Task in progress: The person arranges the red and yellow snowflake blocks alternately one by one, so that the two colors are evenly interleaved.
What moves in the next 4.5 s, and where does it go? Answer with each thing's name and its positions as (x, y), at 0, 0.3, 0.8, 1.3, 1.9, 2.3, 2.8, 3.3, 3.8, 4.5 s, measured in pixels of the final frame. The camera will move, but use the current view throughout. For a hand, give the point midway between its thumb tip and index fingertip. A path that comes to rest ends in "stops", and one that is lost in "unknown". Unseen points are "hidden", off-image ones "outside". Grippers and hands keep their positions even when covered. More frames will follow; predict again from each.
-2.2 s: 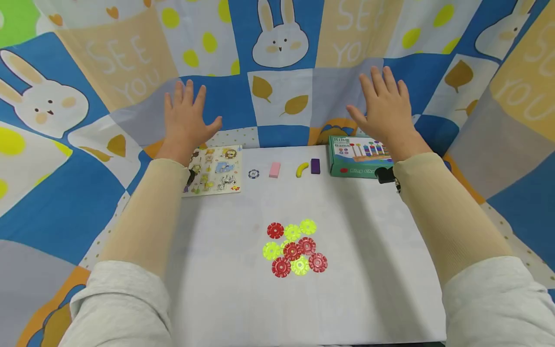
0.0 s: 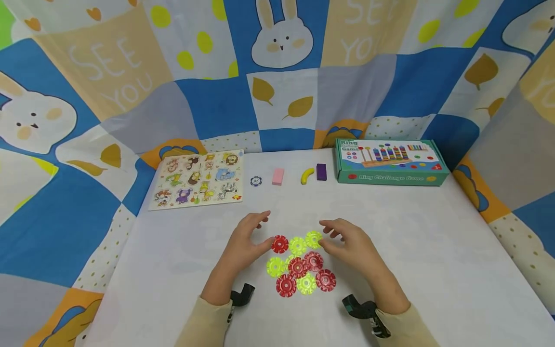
red snowflake block: (280, 244) (280, 244) (279, 244) (277, 248) (280, 248) (277, 244) (250, 226) (218, 212) (193, 203) (200, 211)
left hand: (274, 227) (279, 236) (283, 245) (281, 250) (286, 251) (283, 246) (257, 228) (223, 213) (196, 202) (203, 210)

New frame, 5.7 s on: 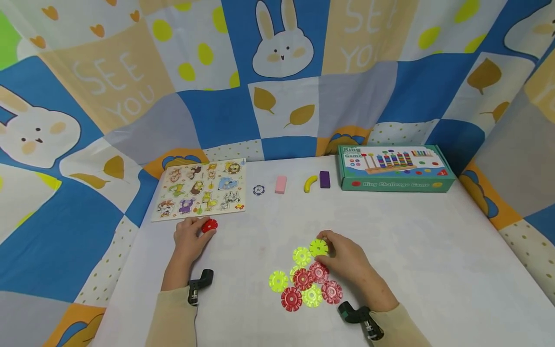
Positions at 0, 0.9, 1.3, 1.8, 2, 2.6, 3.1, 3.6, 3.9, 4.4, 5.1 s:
yellow snowflake block: (318, 248) (319, 240) (320, 230) (317, 205) (312, 192) (251, 182) (215, 188) (214, 206) (216, 215) (223, 221) (225, 221)
right hand: (318, 250) (321, 241) (324, 232) (323, 207) (317, 195) (257, 183) (219, 188) (217, 206) (219, 216) (227, 221) (229, 220)

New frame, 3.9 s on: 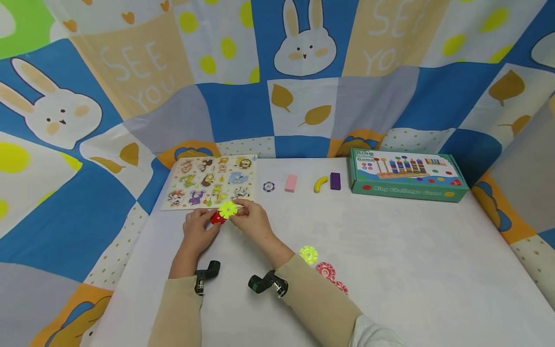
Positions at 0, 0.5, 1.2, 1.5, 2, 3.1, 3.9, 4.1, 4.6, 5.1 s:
left hand: (218, 217) (218, 216) (218, 216) (217, 216) (224, 214) (232, 216) stops
right hand: (231, 210) (237, 216) (239, 215) (239, 215) (240, 216) (239, 221) (261, 243) (271, 252) (297, 259) (314, 267)

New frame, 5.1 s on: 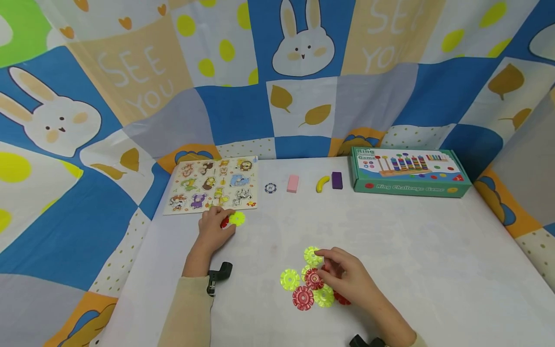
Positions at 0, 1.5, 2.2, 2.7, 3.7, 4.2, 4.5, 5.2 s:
red snowflake block: (330, 273) (332, 274) (331, 247) (319, 207) (263, 179) (250, 200) (250, 211) (254, 218)
right hand: (318, 267) (330, 272) (331, 246) (321, 206) (265, 178) (253, 200) (252, 210) (259, 220)

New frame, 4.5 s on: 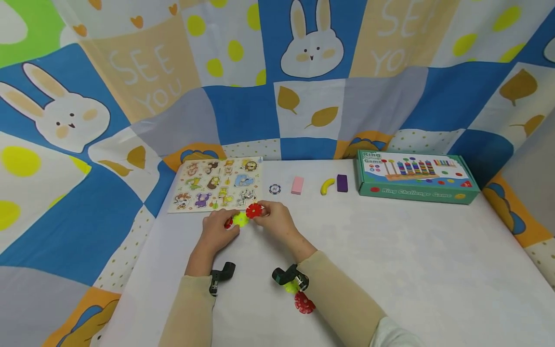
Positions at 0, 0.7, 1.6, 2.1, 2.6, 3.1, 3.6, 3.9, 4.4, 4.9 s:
left hand: (240, 219) (239, 219) (253, 219) stops
right hand: (256, 211) (263, 220) (264, 221) (263, 221) (265, 229) (285, 250) (312, 259) (325, 259) (319, 263) (316, 258)

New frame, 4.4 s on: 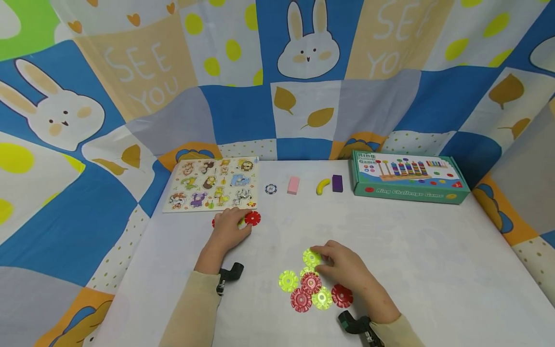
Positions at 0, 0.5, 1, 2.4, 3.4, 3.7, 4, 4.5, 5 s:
yellow snowflake block: (311, 257) (309, 254) (311, 257) (327, 219) (289, 192) (282, 196) (277, 201) (270, 211) (270, 215)
right hand: (315, 262) (312, 257) (314, 259) (330, 216) (292, 190) (284, 195) (279, 201) (275, 208) (276, 212)

